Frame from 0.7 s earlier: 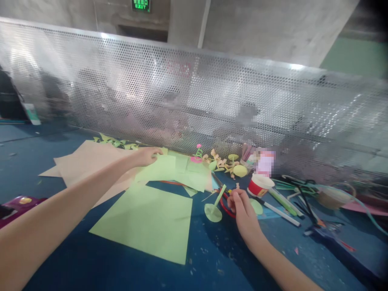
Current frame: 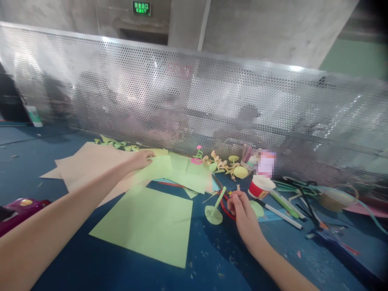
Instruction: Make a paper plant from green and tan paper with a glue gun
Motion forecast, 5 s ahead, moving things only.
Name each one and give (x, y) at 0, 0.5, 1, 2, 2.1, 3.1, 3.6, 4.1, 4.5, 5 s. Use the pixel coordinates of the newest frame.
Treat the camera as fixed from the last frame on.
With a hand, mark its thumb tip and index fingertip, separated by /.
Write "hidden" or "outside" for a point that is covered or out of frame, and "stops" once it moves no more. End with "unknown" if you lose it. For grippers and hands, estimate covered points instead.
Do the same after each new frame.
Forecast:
large tan paper sheet: (96, 167) (96, 167) (96, 167) (116, 171) (127, 166) hidden hidden (141, 199) (150, 198) (148, 206)
small green paper sheet: (159, 167) (151, 149) (149, 151) (138, 160) stops
left hand: (152, 161)/(156, 157) (150, 151)/(150, 150) unknown
right hand: (235, 195)/(231, 201) (234, 195)/(230, 201) (234, 195)/(230, 201) (233, 197)/(231, 198) (233, 198)/(231, 199) (234, 197)/(232, 200) (234, 198)/(234, 201) (214, 233)/(220, 238) (177, 259)/(168, 250) (178, 248)/(175, 251)

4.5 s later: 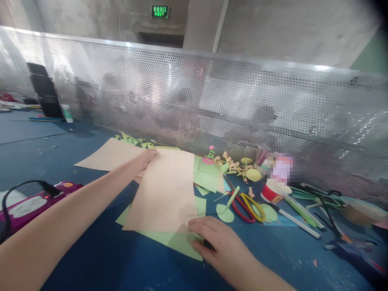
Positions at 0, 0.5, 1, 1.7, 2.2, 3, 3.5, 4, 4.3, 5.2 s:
large tan paper sheet: (166, 191) (168, 196) (171, 202) (175, 198) (175, 197) (175, 194) stops
left hand: (162, 156)/(162, 156) (163, 157)/(161, 149) (173, 191)/(171, 190) (169, 237)/(167, 238) (169, 238)/(170, 233) (168, 227)/(167, 231) (168, 222)/(166, 227) (167, 221)/(175, 227) (165, 220)/(183, 231) (163, 221)/(182, 233)
right hand: (195, 244)/(186, 235) (195, 235)/(192, 237) (198, 238)/(193, 237) (199, 239)/(197, 236) (198, 237)/(197, 237) (197, 231)/(196, 234) (197, 223)/(201, 231) (196, 223)/(203, 230) (196, 222)/(203, 230) (198, 237)/(187, 233)

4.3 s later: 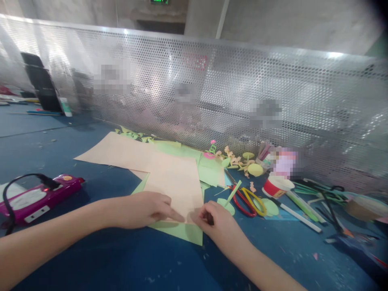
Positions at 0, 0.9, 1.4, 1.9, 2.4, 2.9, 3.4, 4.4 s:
left hand: (164, 214)/(183, 224) (163, 214)/(182, 226) (163, 214)/(183, 225) (162, 214)/(182, 226) (163, 214)/(183, 225) (166, 221)/(185, 225) (178, 221)/(179, 223) (178, 223)/(184, 214)
right hand: (197, 216)/(204, 223) (199, 231)/(187, 226) (211, 232)/(198, 229) (216, 227)/(210, 234) (201, 235)/(184, 226) (201, 221)/(195, 216) (201, 221)/(203, 227) (203, 222)/(210, 230)

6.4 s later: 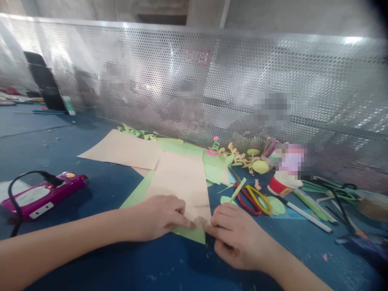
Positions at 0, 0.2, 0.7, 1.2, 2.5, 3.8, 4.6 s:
left hand: (177, 224)/(193, 229) (178, 222)/(193, 229) (177, 223)/(185, 222) (169, 221)/(176, 223) (160, 213)/(171, 226) (162, 221)/(171, 225) (163, 223)/(171, 225)
right hand: (218, 238)/(210, 238) (224, 241)/(220, 245) (203, 237)/(188, 232) (200, 238)/(182, 226) (201, 238)/(189, 235) (194, 238)/(179, 233) (193, 239)/(176, 227)

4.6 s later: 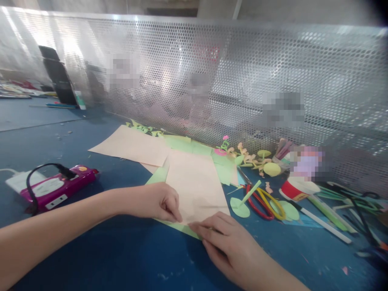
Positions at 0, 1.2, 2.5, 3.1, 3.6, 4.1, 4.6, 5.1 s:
left hand: (176, 223)/(184, 225) (171, 217)/(180, 222) (164, 218)/(169, 223) (177, 228)/(183, 226) (165, 231)/(174, 226) (152, 228)/(161, 221) (157, 223)/(160, 221) (159, 220)/(157, 222)
right hand: (207, 242)/(189, 228) (206, 241)/(186, 228) (203, 238)/(184, 226) (205, 239)/(185, 227) (205, 240)/(184, 226) (206, 240)/(185, 226) (224, 241)/(209, 237) (256, 240)/(259, 254)

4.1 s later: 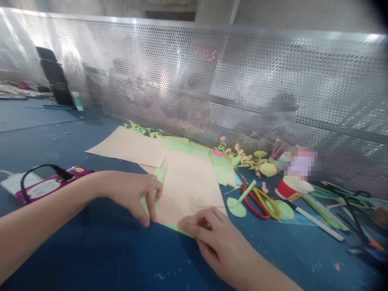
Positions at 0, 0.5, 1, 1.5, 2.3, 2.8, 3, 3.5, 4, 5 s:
large tan paper sheet: (190, 187) (190, 187) (191, 188) (192, 192) (204, 183) (218, 183) (214, 184) (213, 186) (215, 166) (228, 161)
left hand: (148, 227)/(157, 221) (153, 223)/(156, 220) (155, 220)/(153, 222) (156, 214)/(146, 213) unknown
right hand: (201, 239)/(181, 226) (218, 240)/(205, 236) (249, 238)/(253, 251) (214, 234)/(208, 237) (273, 195)/(274, 193) (272, 198)/(255, 204) (271, 191)/(257, 197) (268, 189)/(266, 199) (277, 181)/(267, 193) (321, 162)/(302, 176)

